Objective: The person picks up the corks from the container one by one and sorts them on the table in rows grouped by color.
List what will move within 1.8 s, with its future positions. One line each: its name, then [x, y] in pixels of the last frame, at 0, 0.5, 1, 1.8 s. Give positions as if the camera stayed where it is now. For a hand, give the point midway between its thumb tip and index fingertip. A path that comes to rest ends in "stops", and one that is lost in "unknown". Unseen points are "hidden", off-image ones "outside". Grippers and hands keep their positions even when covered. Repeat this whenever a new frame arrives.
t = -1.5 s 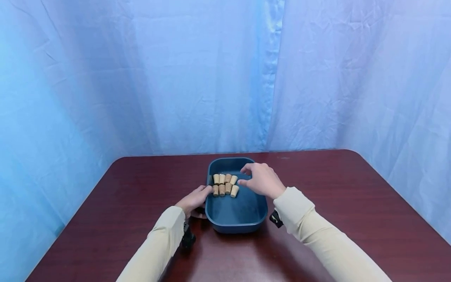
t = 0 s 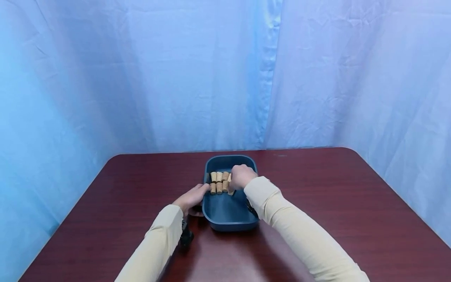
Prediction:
light beige cork: [231, 191] [230, 191] [230, 183] [252, 171]
right hand: [234, 189] [234, 191] [235, 187] [255, 171]

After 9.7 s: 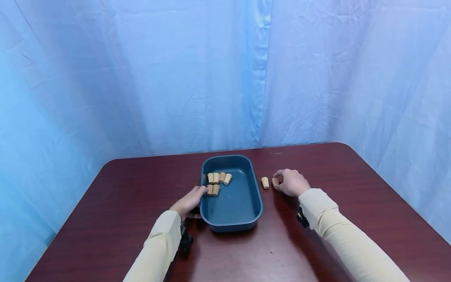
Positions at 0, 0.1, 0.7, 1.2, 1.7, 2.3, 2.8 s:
right hand: [278, 182] [279, 182] [277, 181] [277, 181] [278, 181] [277, 179] [259, 167]

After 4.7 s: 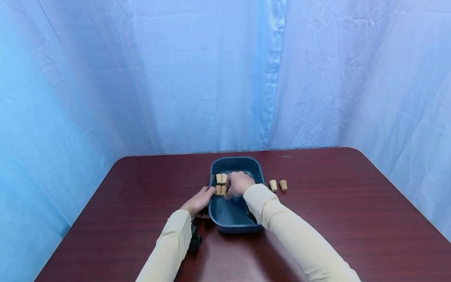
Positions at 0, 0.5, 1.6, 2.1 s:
brown cork: [223, 190] [224, 191] [236, 175] [248, 169]
right hand: [229, 193] [228, 192] [240, 176] [252, 171]

